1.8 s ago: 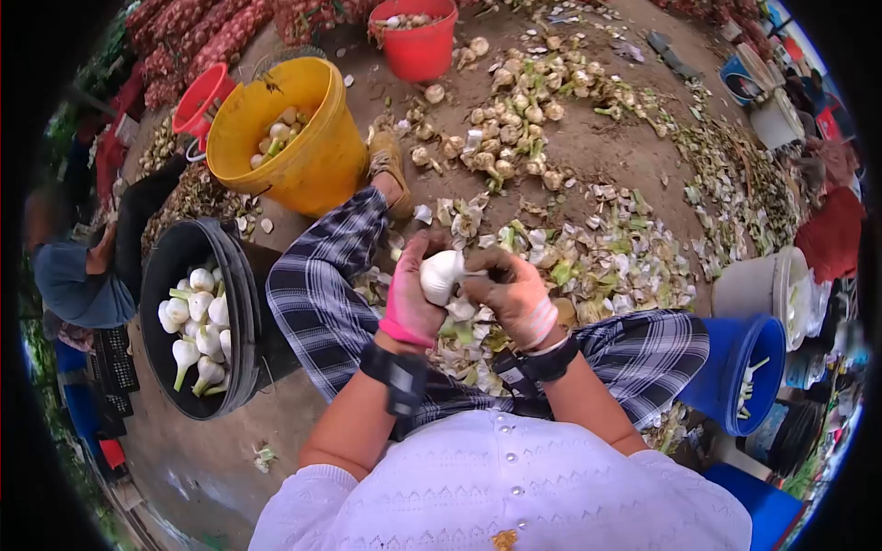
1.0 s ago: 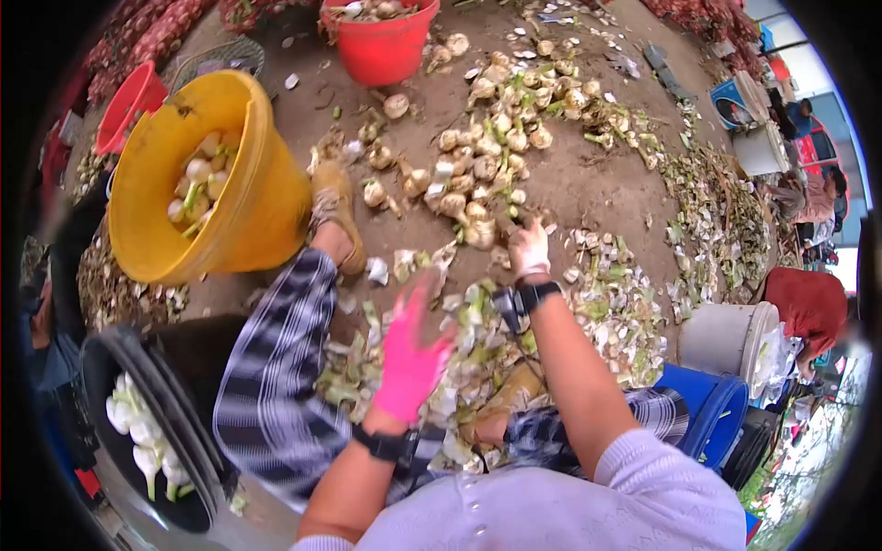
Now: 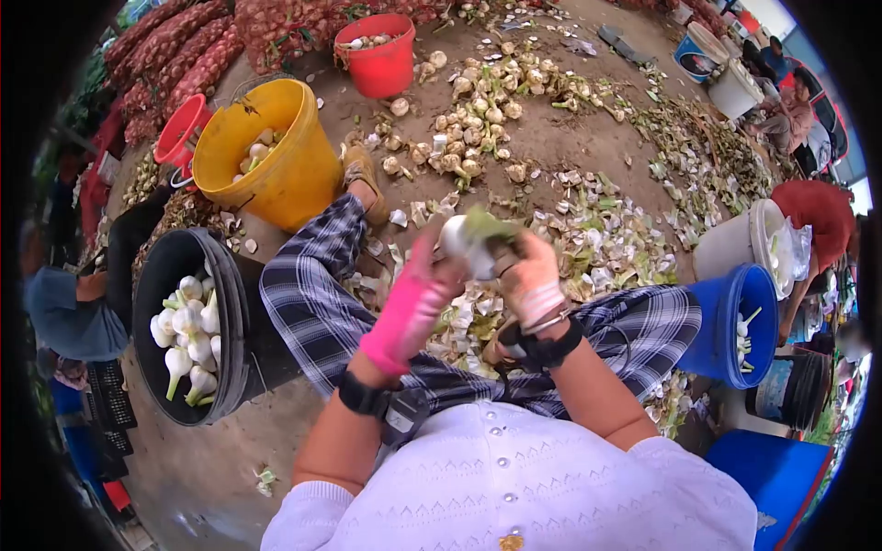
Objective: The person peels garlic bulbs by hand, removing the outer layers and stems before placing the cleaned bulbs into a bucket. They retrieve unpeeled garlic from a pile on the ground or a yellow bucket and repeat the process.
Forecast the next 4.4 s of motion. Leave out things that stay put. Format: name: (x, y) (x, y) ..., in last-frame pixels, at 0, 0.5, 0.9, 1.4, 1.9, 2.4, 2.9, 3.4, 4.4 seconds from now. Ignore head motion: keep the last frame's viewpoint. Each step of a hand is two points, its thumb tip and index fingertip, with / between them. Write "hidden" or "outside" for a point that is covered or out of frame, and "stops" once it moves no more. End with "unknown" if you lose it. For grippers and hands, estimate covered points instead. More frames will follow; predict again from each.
garlic bulb with green stem: (466, 241) (435, 265) (413, 267) (308, 157) hidden hidden hidden hidden hidden
garlic bulb with green stem: hidden hidden hidden hidden hidden (413, 186) (453, 248) (460, 270) (409, 265)
left hand: (453, 251)/(447, 224) (431, 242)/(422, 224) (387, 251)/(407, 245) (297, 169)/(307, 160) (178, 219)/(158, 211) (420, 208)/(396, 171) (474, 271)/(437, 203) (482, 301)/(444, 240) (387, 236)/(409, 235)
right hand: (488, 246)/(483, 232) (460, 258)/(458, 235) (530, 242)/(494, 237) (339, 184)/(327, 138) (460, 183)/(462, 169) (425, 164)/(418, 157) (470, 235)/(467, 199) (497, 269)/(489, 243) (434, 301)/(446, 252)

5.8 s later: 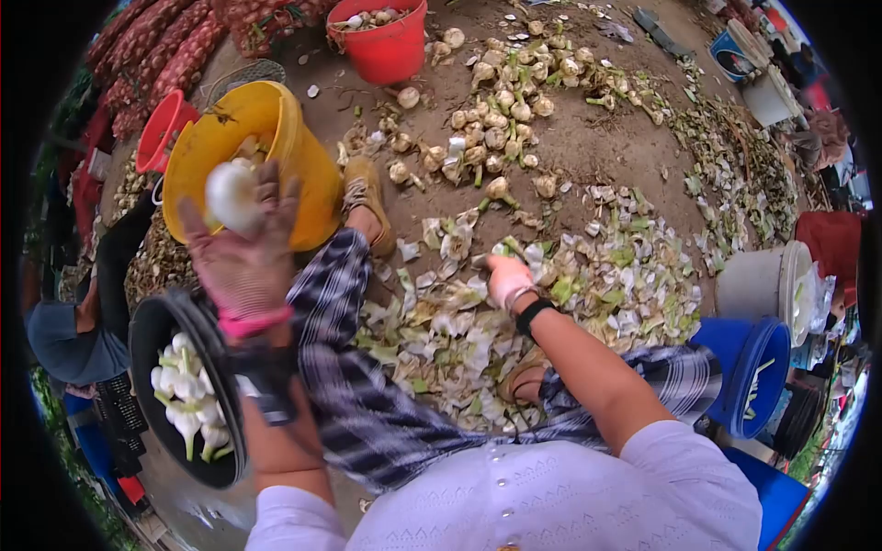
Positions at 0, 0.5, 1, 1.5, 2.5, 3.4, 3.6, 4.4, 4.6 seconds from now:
garlic bulb with green stem: (498, 189) (459, 204) (483, 355) (467, 417) (441, 411) hidden hidden hidden hidden
garlic bulb with green stem: hidden hidden hidden hidden hidden hidden (511, 159) (461, 360) (470, 336)
left hand: (217, 205)/(262, 183) (425, 247)/(417, 197) (502, 363)/(467, 314) (473, 411)/(459, 361) (420, 391)/(429, 356) (147, 377)/(126, 352) (380, 243)/(355, 209) (476, 379)/(452, 323) (455, 380)/(474, 343)
right hand: (491, 276)/(486, 258) (468, 216)/(461, 203) (514, 337)/(503, 309) (502, 407)/(491, 391) (462, 414)/(470, 387) (477, 247)/(484, 226) (504, 170)/(508, 158) (500, 348)/(490, 317) (507, 340)/(499, 321)

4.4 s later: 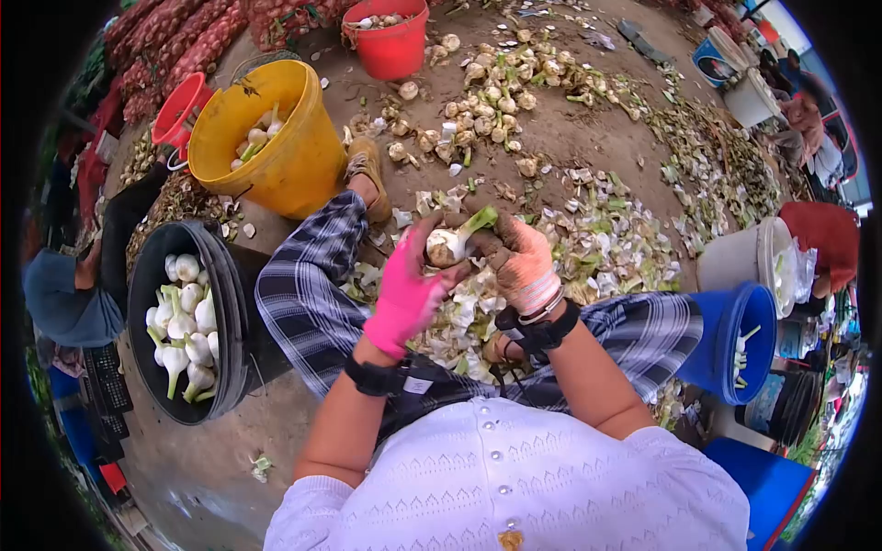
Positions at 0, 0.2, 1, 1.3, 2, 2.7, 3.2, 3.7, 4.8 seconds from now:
garlic bulb with green stem: (445, 247) (453, 228) (432, 267) (452, 272) (451, 293) (341, 198) hidden hidden hidden
small garlic bulb: (526, 167) (526, 167) (526, 167) (526, 167) (526, 167) (526, 167) (518, 170) (474, 222) (426, 268)
left hand: (458, 262)/(439, 216) (439, 245)/(457, 236) (423, 261)/(420, 234) (466, 290)/(434, 217) (443, 267)/(442, 249) (322, 177)/(350, 170) (421, 155)/(423, 140) (482, 241)/(460, 196) (415, 249)/(424, 222)
right hand: (478, 234)/(470, 209) (486, 242)/(478, 224) (468, 272)/(457, 247) (460, 271)/(460, 231) (477, 285)/(465, 270) (478, 233)/(466, 231) (510, 169)/(508, 165) (488, 206)/(485, 204) (445, 268)/(456, 247)

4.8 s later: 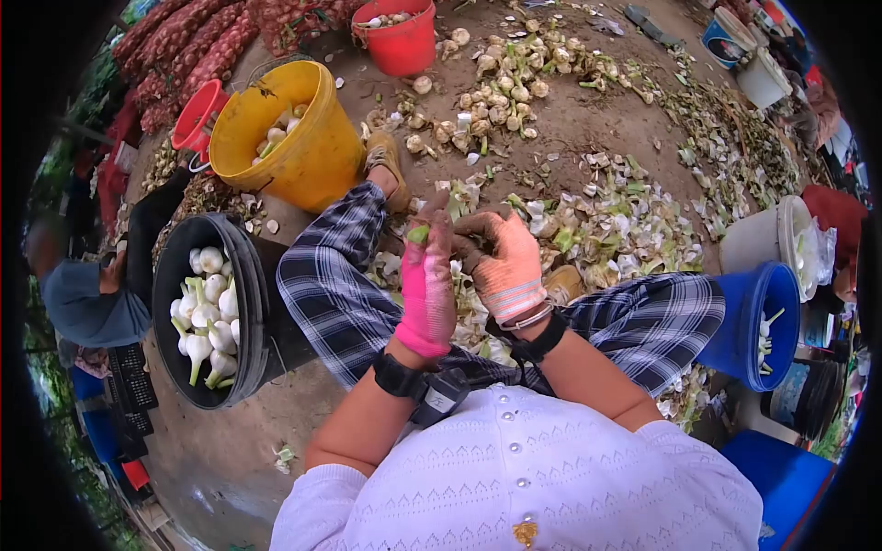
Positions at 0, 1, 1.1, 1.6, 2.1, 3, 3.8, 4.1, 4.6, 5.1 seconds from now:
small garlic bulb: (438, 242) (424, 253) (392, 219) hidden hidden hidden hidden hidden hidden hidden
garlic bulb with long stem: (415, 143) (415, 143) (415, 143) (415, 143) (415, 143) (454, 188) (493, 242) (483, 245) (448, 249) (453, 249)
left hand: (426, 223)/(436, 199) (403, 214)/(425, 205) (361, 189)/(391, 177) (347, 117)/(360, 125) (319, 129)/(327, 119) (430, 192)/(410, 151) (498, 279)/(474, 214) (489, 261)/(471, 210) (468, 270)/(455, 224) (461, 272)/(456, 228)
right hand: (457, 242)/(467, 221) (504, 221)/(477, 195) (526, 209)/(489, 198) (418, 160)/(419, 157) (461, 170)/(465, 151) (467, 152)/(466, 134) (506, 231)/(498, 219) (522, 222)/(512, 212) (503, 239)/(496, 213) (484, 244)/(480, 240)

